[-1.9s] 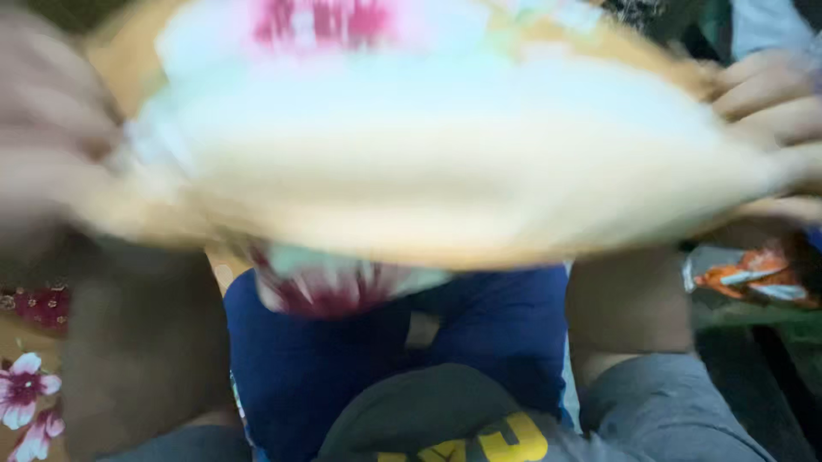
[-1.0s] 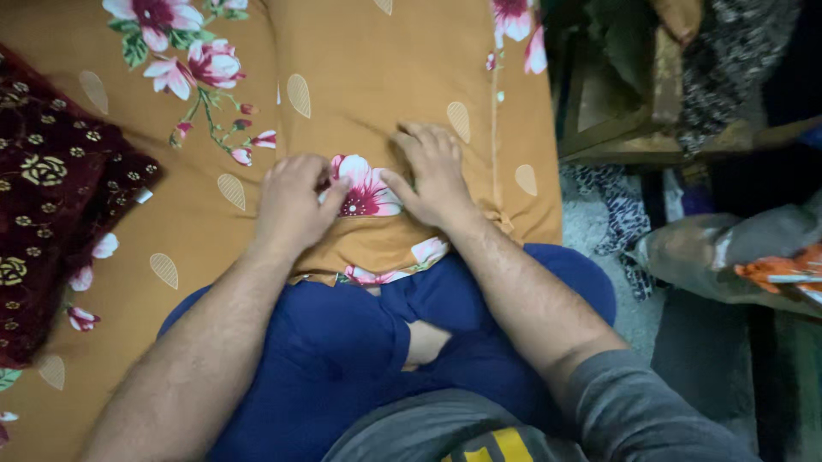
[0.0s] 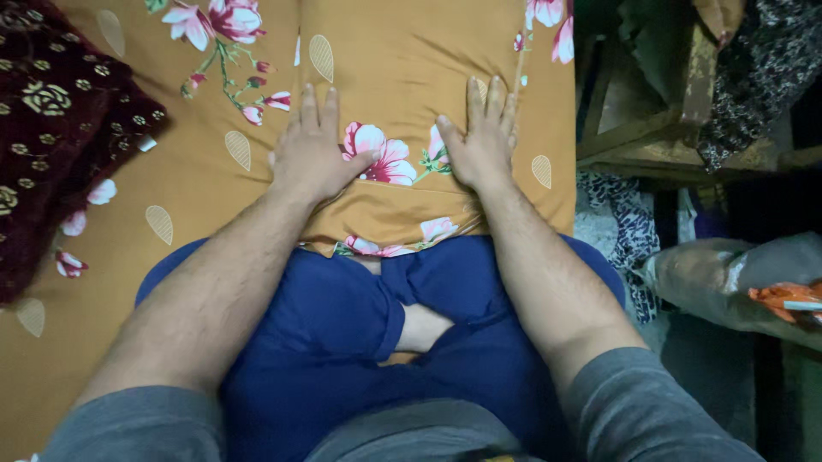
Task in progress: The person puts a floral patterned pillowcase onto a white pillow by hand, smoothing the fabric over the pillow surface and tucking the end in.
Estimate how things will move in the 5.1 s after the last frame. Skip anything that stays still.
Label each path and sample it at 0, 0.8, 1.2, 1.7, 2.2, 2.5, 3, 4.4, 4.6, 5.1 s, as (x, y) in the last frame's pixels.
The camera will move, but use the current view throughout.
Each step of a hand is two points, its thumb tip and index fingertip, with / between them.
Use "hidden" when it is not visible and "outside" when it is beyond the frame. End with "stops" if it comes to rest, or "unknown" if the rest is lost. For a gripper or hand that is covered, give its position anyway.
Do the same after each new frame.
pillow in orange floral pillowcase: (408, 71) (428, 50) (413, 61) (414, 70) (421, 70) (428, 73) (422, 80) (726, 93) (596, 62) (445, 71)
left hand: (376, 155)/(326, 87) (366, 181)/(331, 146) (383, 185)/(360, 162) (357, 179)/(329, 180) (370, 155)/(365, 170) (364, 190)/(357, 184) (355, 175)/(336, 175) (382, 99)/(341, 39) (262, 40)/outside (337, 88)/(301, 35)
right hand: (440, 124)/(476, 79) (448, 176)/(455, 156) (435, 198)/(455, 191) (464, 176)/(491, 195) (528, 154)/(523, 179) (506, 180)/(523, 197) (517, 175)/(527, 182) (712, 52)/outside (513, 140)/(488, 127) (475, 172)/(505, 115)

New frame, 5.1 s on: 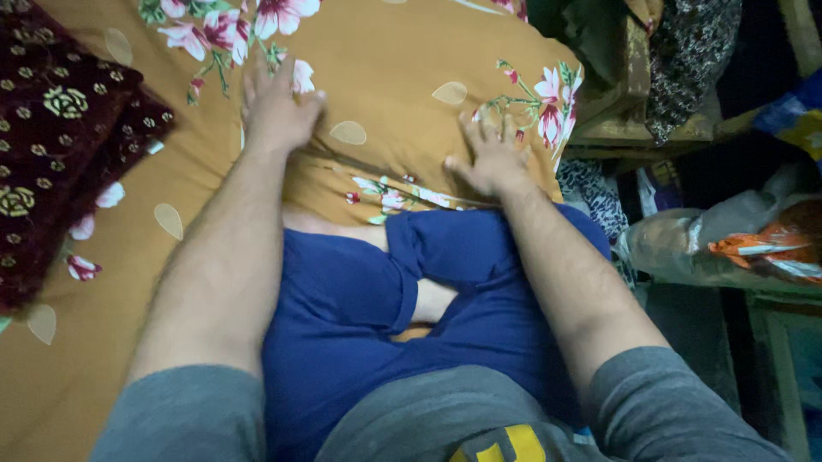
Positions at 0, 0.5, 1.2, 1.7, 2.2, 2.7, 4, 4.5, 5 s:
pillow in orange floral pillowcase: (411, 74) (400, 76) (405, 96) (394, 101) (393, 95) (396, 95) (405, 88) (393, 91) (404, 98)
left hand: (316, 96)/(280, 52) (287, 100)/(264, 96) (286, 165)/(244, 137) (359, 158)/(321, 84) (335, 158)/(258, 81) (267, 145)/(246, 121) (271, 60)/(251, 58) unknown
right hand: (446, 160)/(465, 110) (437, 185)/(435, 119) (457, 178)/(460, 160) (361, 137)/(370, 53) (332, 105)/(348, 43) (279, 111)/(284, 56) (285, 119)/(290, 55) (281, 128)/(283, 71) (288, 187)/(288, 127)

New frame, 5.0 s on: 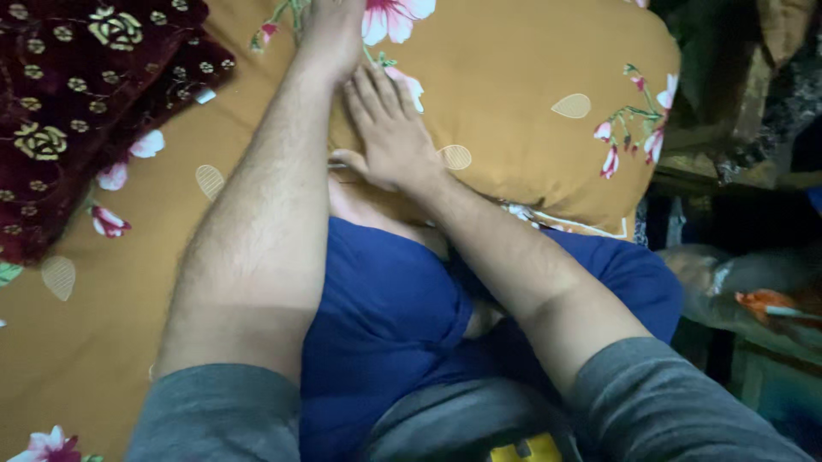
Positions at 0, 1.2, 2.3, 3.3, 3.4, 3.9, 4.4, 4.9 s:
pillow in orange floral pillowcase: (503, 87) (491, 114) (497, 123) (503, 113) (504, 113) (496, 128) (485, 128) (454, 125)
right hand: (338, 157)/(355, 83) (414, 177)/(437, 96) (433, 84)/(473, 18) (381, 41)/outside (385, 52)/outside (480, 89)/(516, 25) (516, 175)/(556, 124) (522, 160)/(566, 113)

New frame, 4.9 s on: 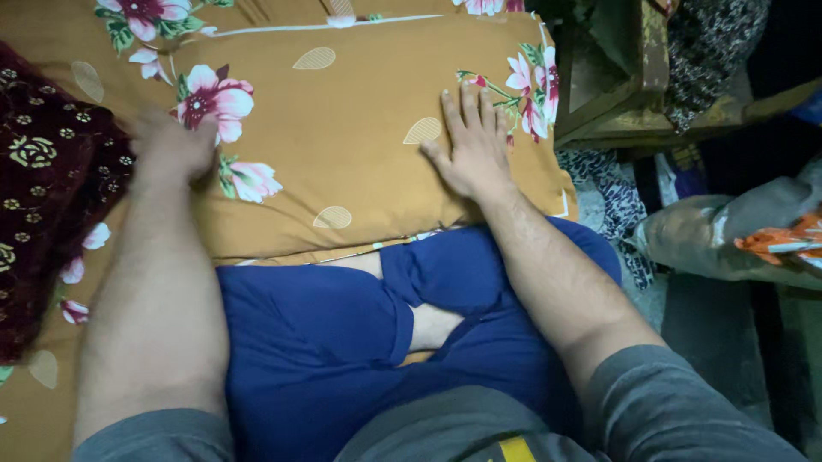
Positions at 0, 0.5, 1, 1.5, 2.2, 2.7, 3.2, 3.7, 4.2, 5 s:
left hand: (210, 98)/(176, 87) (358, 136)/(318, 83) (353, 130)/(309, 76) (350, 132)/(306, 82) (354, 127)/(309, 80) (353, 129)/(307, 82) (351, 127)/(304, 80) (348, 126)/(303, 79) (328, 112)/(296, 72) (327, 101)/(298, 65)
right hand: (424, 144)/(449, 90) (424, 125)/(449, 73) (409, 115)/(434, 56) (439, 83)/(478, 30) (469, 49)/(501, 13) (411, 77)/(435, 25) (372, 105)/(390, 40) (356, 119)/(370, 49) (357, 142)/(369, 65) (340, 197)/(337, 127)

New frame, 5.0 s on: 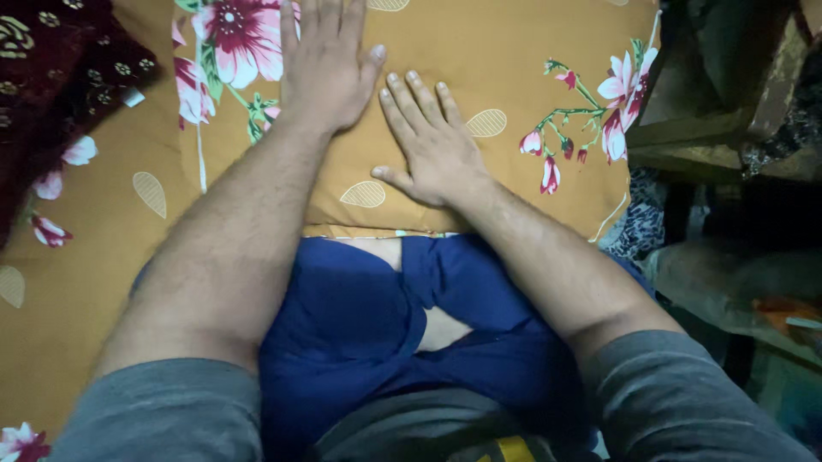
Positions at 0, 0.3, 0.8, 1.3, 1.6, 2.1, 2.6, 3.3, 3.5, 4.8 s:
pillow in orange floral pillowcase: (417, 87) (417, 87) (417, 87) (454, 111) (479, 88) (517, 47) (426, 20) (425, 4) stops
left hand: (382, 52)/outside (381, 57)/outside (314, 107)/(222, 35) (276, 34)/(297, 39) outside outside (330, 46)/outside (408, 148)/(381, 38) (398, 156)/(381, 32) (383, 144)/(392, 33)
right hand: (373, 172)/(387, 88) (431, 146)/(450, 71) (519, 188)/(579, 128) (497, 241)/(531, 148) (532, 208)/(548, 141) (618, 153)/(645, 105) (497, 135)/(532, 76) (432, 92)/(477, 17) (456, 78)/(512, 5) (508, 118)/(578, 54)

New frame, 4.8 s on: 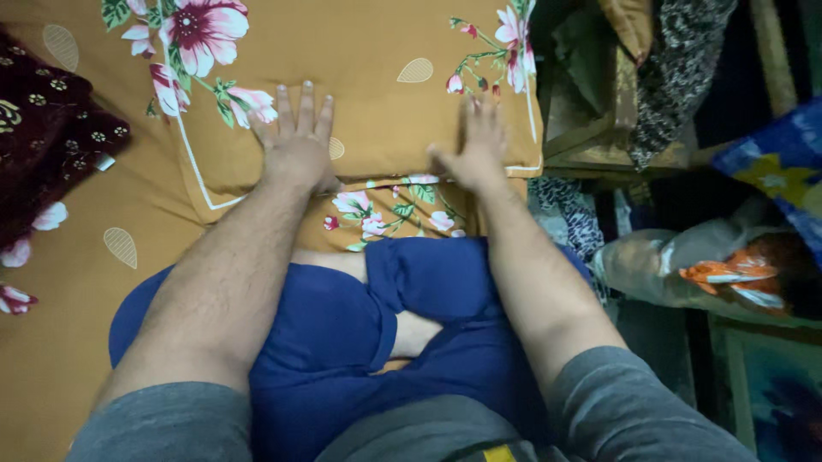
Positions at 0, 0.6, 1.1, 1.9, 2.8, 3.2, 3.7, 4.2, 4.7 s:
pillow in orange floral pillowcase: (349, 71) (349, 55) outside (391, 126) (382, 124) (387, 121) (369, 119) stops
left hand: (333, 183)/(327, 94) (336, 134)/(349, 100) (237, 67)/(238, 15) (192, 17)/outside (250, 88)/(225, 110) (258, 73)/(224, 50) (348, 154)/(314, 93) (331, 134)/(285, 76) (359, 147)/(328, 79)
right hand: (435, 150)/(476, 94) (540, 126)/(546, 98) outside (569, 81)/(596, 55) (426, 162)/(456, 108) (415, 167)/(436, 114) (410, 162)/(434, 105) (406, 152)/(431, 97) (418, 148)/(447, 95)

